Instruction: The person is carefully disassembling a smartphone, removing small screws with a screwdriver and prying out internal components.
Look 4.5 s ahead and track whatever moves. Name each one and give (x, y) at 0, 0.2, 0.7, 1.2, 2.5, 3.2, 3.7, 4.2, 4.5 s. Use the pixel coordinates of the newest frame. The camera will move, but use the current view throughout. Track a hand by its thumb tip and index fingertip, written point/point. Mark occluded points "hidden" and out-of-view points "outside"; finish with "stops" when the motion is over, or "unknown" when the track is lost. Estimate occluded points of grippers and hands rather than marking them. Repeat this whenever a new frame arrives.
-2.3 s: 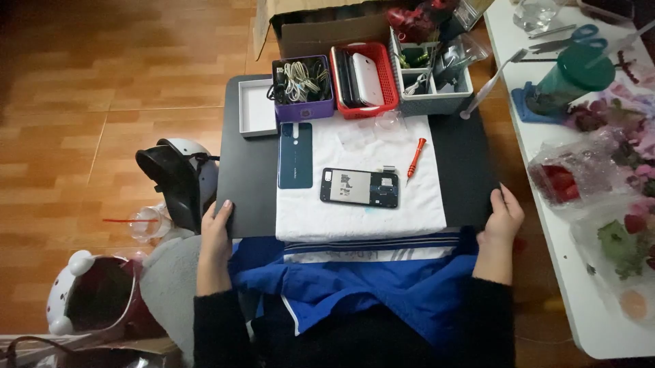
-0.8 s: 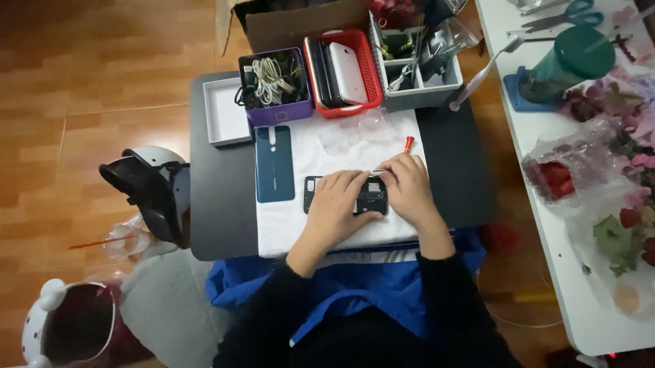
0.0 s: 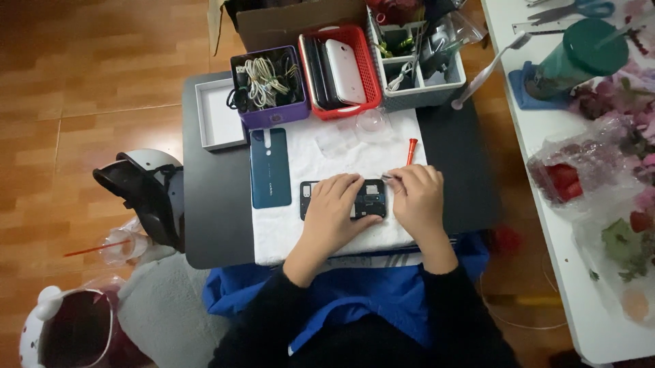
red precision screwdriver: (411, 154) (411, 154) (411, 154) (411, 154) (411, 154) (425, 142) (418, 170) (411, 171) (412, 173)
small silver metal phone component: (387, 177) (387, 176) (378, 181) (375, 181) (375, 183) (375, 179) (377, 179) (364, 167) (365, 166)
left hand: (375, 220)/(362, 180) (375, 220)/(362, 180) (375, 220)/(363, 180) (376, 220)/(362, 181) (362, 194)/(370, 177) (371, 180)/(376, 179) (373, 182)/(376, 177) (358, 171)/(361, 166) (358, 170)/(360, 164)
right hand: (388, 178)/(390, 176) (388, 179)/(391, 177) (383, 182)/(381, 181) (377, 183)/(380, 181) (382, 187)/(381, 183) (418, 154)/(417, 159) (409, 169)/(404, 172) (399, 171)/(395, 172) (397, 173)/(394, 173)

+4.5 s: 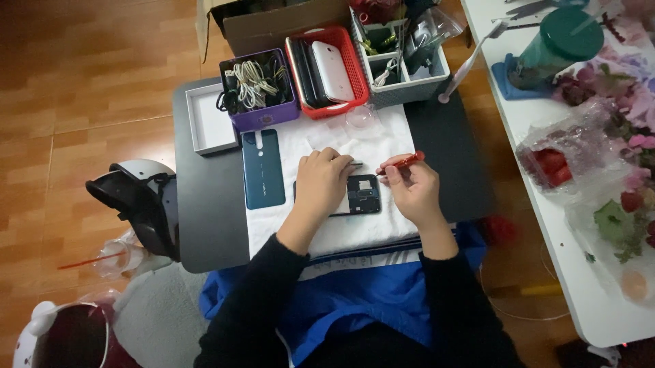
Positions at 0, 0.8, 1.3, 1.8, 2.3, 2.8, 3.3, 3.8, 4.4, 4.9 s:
red precision screwdriver: (401, 165) (384, 166) (382, 166) (380, 165) (377, 166) (375, 166) (377, 166) (382, 165) stops
right hand: (386, 165)/(384, 166) (370, 166)/(381, 145) (373, 158)/(371, 143) (383, 153)/(374, 136) (380, 155)/(366, 138) (378, 157)/(367, 142) (379, 155)/(369, 140) (385, 154)/(382, 134) (382, 156)/(382, 133) (380, 159)/(384, 134)

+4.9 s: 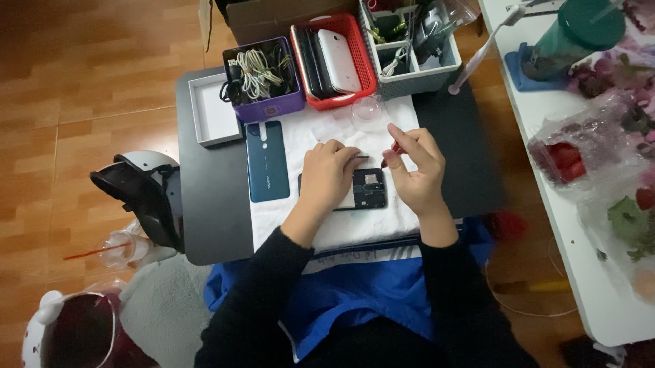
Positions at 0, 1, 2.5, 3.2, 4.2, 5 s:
red precision screwdriver: (392, 152) (432, 152) (425, 154) (426, 154) (417, 157) (416, 157)
small silver metal phone component: (362, 157) (379, 170) (377, 170) (375, 168) (385, 167) (374, 166)
left hand: (355, 158)/(357, 152) (369, 170)/(374, 165) (370, 170)/(372, 165) (365, 170)/(370, 165) (389, 165)/(392, 165) (374, 160)/(377, 162)
right hand: (388, 150)/(392, 125) (452, 142)/(459, 121) (442, 143)/(443, 123) (443, 144)/(444, 124) (429, 144)/(435, 123) (430, 143)/(434, 122)

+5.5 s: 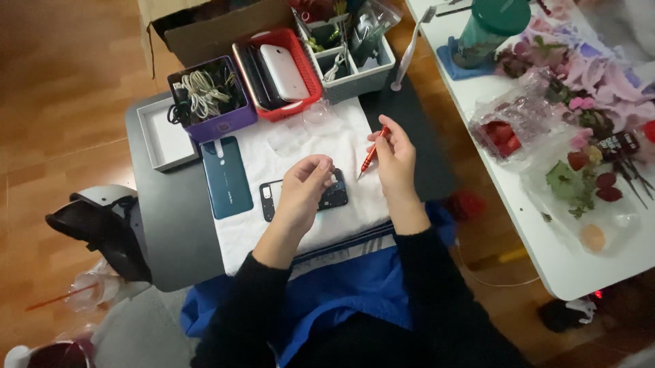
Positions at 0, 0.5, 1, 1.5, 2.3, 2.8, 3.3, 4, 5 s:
red precision screwdriver: (372, 153) (372, 156) (373, 156) (373, 154) (377, 153) (355, 162) (348, 146) stops
left hand: (327, 160)/(332, 162) (336, 174)/(334, 173) (330, 182)/(335, 167) (332, 177)/(334, 169) (308, 197)/(306, 183) (309, 173)/(316, 160) (329, 176)/(333, 164) (295, 189)/(291, 179) (293, 189)/(290, 183)
right hand: (381, 140)/(382, 119) (379, 142)/(382, 121) (380, 142)/(382, 122) (379, 140)/(382, 120) (385, 138)/(392, 118) (361, 143)/(361, 128) (351, 164)/(350, 157) (335, 174)/(331, 163) (341, 174)/(328, 167)

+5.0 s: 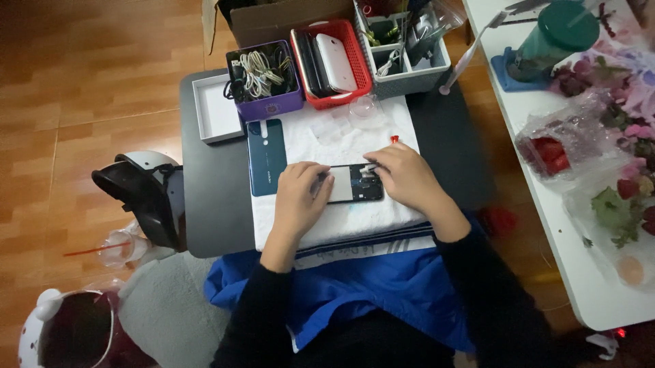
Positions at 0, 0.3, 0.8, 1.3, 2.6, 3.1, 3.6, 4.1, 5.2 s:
right hand: (379, 169)/(367, 160) (378, 171)/(368, 168) (376, 168)/(367, 160) (367, 173)/(365, 169) (376, 170)/(368, 167) (373, 170)/(368, 159) (381, 164)/(369, 163) (370, 171)/(361, 162) (374, 172)/(362, 175)

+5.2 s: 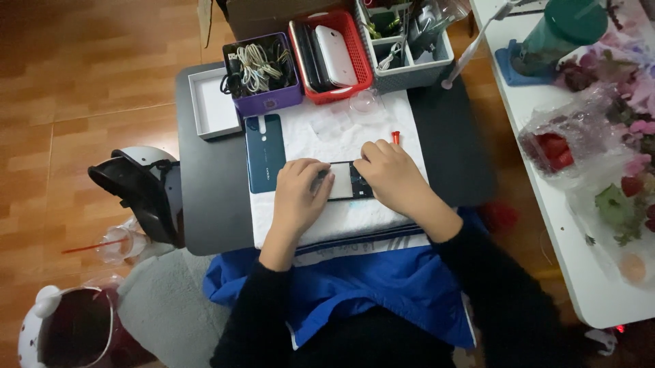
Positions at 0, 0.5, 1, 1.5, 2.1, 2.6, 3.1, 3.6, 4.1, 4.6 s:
red precision screwdriver: (396, 138) (396, 138) (396, 138) (396, 138) (396, 138) (396, 138) (396, 138) (396, 138) (404, 154) (403, 161)
small silver metal phone component: (360, 162) (367, 164) (370, 162) (368, 165) (366, 168) (373, 167) (375, 167) (294, 139) (286, 157) (286, 157)
left hand: (332, 174)/(330, 167) (332, 175)/(330, 168) (332, 174)/(330, 168) (332, 175)/(330, 169) (332, 175)/(331, 169) (359, 170)/(362, 166) (363, 167)/(367, 160) (295, 132)/(297, 132) (350, 194)/(344, 164) (354, 201)/(343, 163)
right hand: (375, 168)/(362, 171) (361, 169)/(362, 166) (363, 162)/(363, 162) (360, 170)/(359, 159) (359, 171)/(354, 154) (413, 151)/(404, 150) (411, 154)/(404, 153) (408, 155)/(402, 154) (393, 153)/(406, 165) (400, 143)/(397, 146)

